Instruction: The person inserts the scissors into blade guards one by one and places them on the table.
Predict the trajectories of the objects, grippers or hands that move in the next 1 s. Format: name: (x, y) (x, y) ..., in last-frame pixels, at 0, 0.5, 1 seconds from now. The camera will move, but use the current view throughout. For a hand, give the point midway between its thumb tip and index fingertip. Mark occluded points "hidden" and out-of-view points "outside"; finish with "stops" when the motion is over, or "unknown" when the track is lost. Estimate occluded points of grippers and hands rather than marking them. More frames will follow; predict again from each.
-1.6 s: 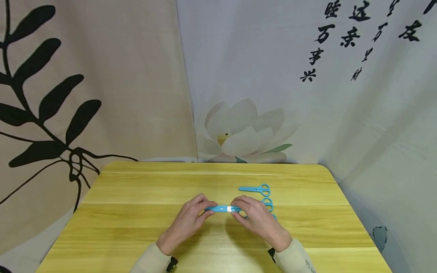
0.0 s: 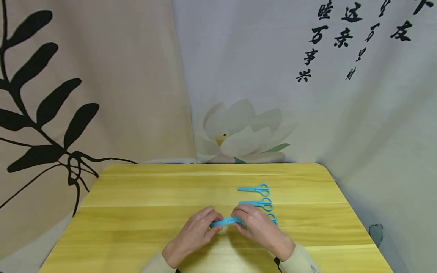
blue scissors with blade guard: (231, 221) (242, 228) (259, 239)
left hand: (219, 225) (228, 229) (213, 214)
right hand: (229, 220) (240, 229) (257, 239)

